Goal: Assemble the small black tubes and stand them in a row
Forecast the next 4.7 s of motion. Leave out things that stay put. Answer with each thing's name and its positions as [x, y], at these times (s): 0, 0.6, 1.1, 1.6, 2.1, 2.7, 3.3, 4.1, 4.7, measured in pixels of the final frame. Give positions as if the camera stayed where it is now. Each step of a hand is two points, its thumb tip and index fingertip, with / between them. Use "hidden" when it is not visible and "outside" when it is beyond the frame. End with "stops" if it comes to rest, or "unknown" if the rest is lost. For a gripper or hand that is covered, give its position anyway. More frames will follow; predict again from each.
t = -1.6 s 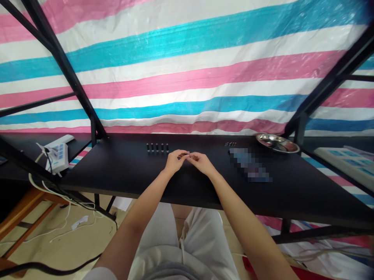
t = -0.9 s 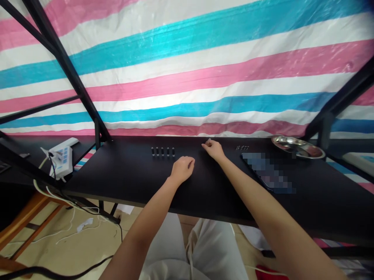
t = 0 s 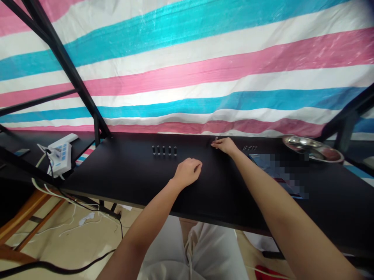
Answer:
small black tube with clear cap: [175, 151] [175, 151] [183, 153] [193, 156] [199, 159] [198, 160] [198, 161] [197, 159] [210, 149]
left hand: [199, 166]/[202, 168] [193, 161]/[193, 151] [181, 156]/[173, 144] [190, 157]/[191, 154] [198, 160]/[197, 159] [194, 155]/[190, 165] [192, 155]/[188, 166] [199, 161]/[197, 161] [193, 162]/[196, 159]
right hand: [211, 145]/[212, 145] [210, 146]/[212, 143] [212, 156]/[210, 155] [203, 158]/[200, 157] [206, 157]/[205, 155] [205, 157]/[202, 154] [205, 158]/[202, 155] [200, 162]/[197, 160] [204, 153]/[206, 156]

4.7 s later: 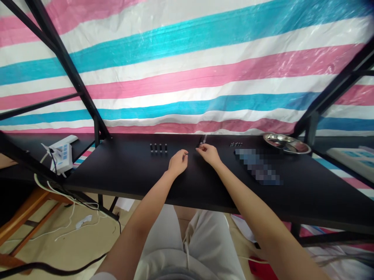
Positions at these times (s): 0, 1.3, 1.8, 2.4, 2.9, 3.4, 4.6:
small black tube with clear cap: [166, 149] [166, 149] [166, 149] [170, 150] [188, 151] stops
left hand: [187, 157]/[189, 153] [188, 158]/[192, 157] [177, 153]/[170, 141] [176, 151]/[170, 144] [188, 150]/[189, 150] [187, 150]/[187, 155] [188, 153]/[189, 152]
right hand: [197, 149]/[199, 151] [203, 145]/[204, 144] [205, 146]/[207, 145] [203, 148]/[201, 147] [191, 149]/[188, 150] [194, 148]/[192, 146] [188, 158]/[187, 156]

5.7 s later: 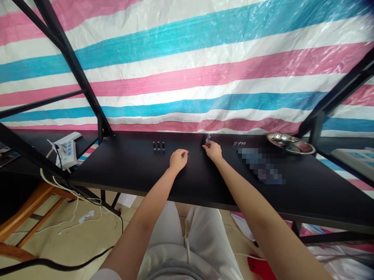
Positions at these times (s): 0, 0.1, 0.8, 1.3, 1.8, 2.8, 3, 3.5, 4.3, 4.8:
small black tube with clear cap: [164, 146] [164, 146] [164, 146] [164, 146] [164, 145] [185, 150] [191, 150] [193, 149] [188, 148] [193, 151]
left hand: [186, 153]/[189, 153] [186, 153]/[189, 153] [186, 154]/[189, 154] [184, 152]/[186, 148] [173, 148]/[160, 138] [182, 143]/[182, 147] [186, 144]/[185, 147] [192, 148]/[190, 147] [184, 144]/[183, 147] [189, 149]/[185, 149]
right hand: [203, 146]/[204, 146] [204, 147]/[205, 147] [205, 145]/[207, 145] [210, 148]/[211, 145] [209, 147]/[206, 144] [203, 147]/[200, 145] [199, 147]/[194, 145] [198, 147]/[195, 145] [194, 151]/[192, 150] [194, 154]/[193, 154]

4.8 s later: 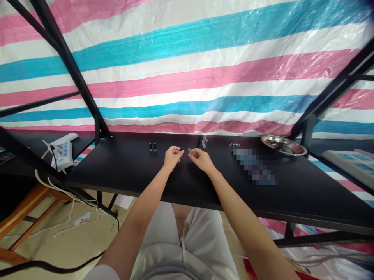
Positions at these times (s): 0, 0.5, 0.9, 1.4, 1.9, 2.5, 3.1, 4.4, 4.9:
small black tube with clear cap: [189, 152] [188, 154] [202, 146] stops
small black tube with clear cap: [155, 147] [155, 147] [155, 147] [155, 147] [155, 147] [155, 147] hidden [188, 146] [187, 146]
left hand: [184, 150]/[180, 150] [183, 153]/[184, 154] [183, 156]/[186, 156] [184, 156]/[186, 156] [184, 156]/[186, 156] [183, 156]/[186, 153] [155, 147]/[156, 143] [187, 148]/[186, 144] [182, 146]/[182, 146]
right hand: [189, 155]/[189, 155] [188, 156]/[190, 157] [198, 150]/[198, 152] [199, 150]/[199, 151] [204, 152]/[203, 151] [203, 151]/[204, 151] [206, 156]/[204, 156] [198, 143]/[194, 144] [194, 142]/[192, 145]

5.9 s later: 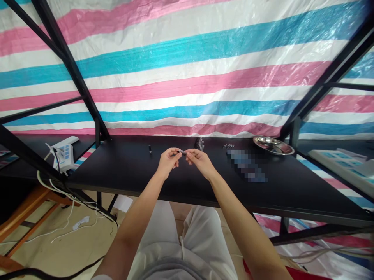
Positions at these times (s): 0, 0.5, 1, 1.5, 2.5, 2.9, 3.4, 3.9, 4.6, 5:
small black tube with clear cap: [182, 152] [192, 152] [200, 151] stops
small black tube with clear cap: [150, 149] [150, 149] [150, 149] [150, 149] [150, 149] [153, 147] [173, 149] [181, 151] stops
left hand: [183, 154]/[180, 151] [192, 155]/[190, 155] [198, 154]/[196, 154] [197, 155]/[196, 154] unknown
right hand: [187, 153]/[185, 153] [195, 157]/[197, 156] [204, 155]/[204, 154] [201, 154]/[203, 154] [209, 150]/[211, 151] [195, 145]/[197, 149] [181, 152]/[180, 150] [186, 149]/[184, 148] [185, 151]/[182, 149] [184, 152]/[183, 149]

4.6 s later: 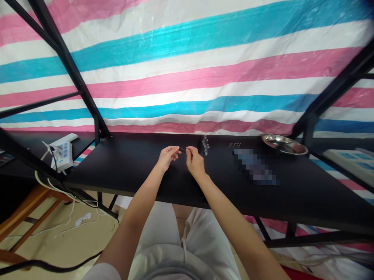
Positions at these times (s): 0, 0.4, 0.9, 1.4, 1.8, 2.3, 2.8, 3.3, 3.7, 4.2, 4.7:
small black tube with clear cap: [182, 149] [182, 150] [182, 148] [198, 153] [204, 154] [203, 156] [205, 156] [202, 154] [204, 155] [204, 154] [200, 149]
left hand: [179, 147]/[178, 150] [178, 146]/[177, 149] [178, 147]/[178, 148] [183, 149]/[180, 149] [202, 155]/[200, 153] [201, 160]/[197, 156] [201, 157]/[203, 152] [197, 149]/[197, 149] [200, 150]/[199, 150] [203, 153]/[201, 152] [204, 153]/[201, 151]
right hand: [188, 151]/[185, 148] [187, 152]/[185, 149] [187, 152]/[185, 148] [199, 159]/[198, 159] [207, 157]/[207, 158] [207, 160]/[208, 159] [207, 160]/[208, 158] [204, 159]/[204, 160] [205, 160]/[205, 162] [206, 158]/[207, 160] [202, 155]/[201, 155]

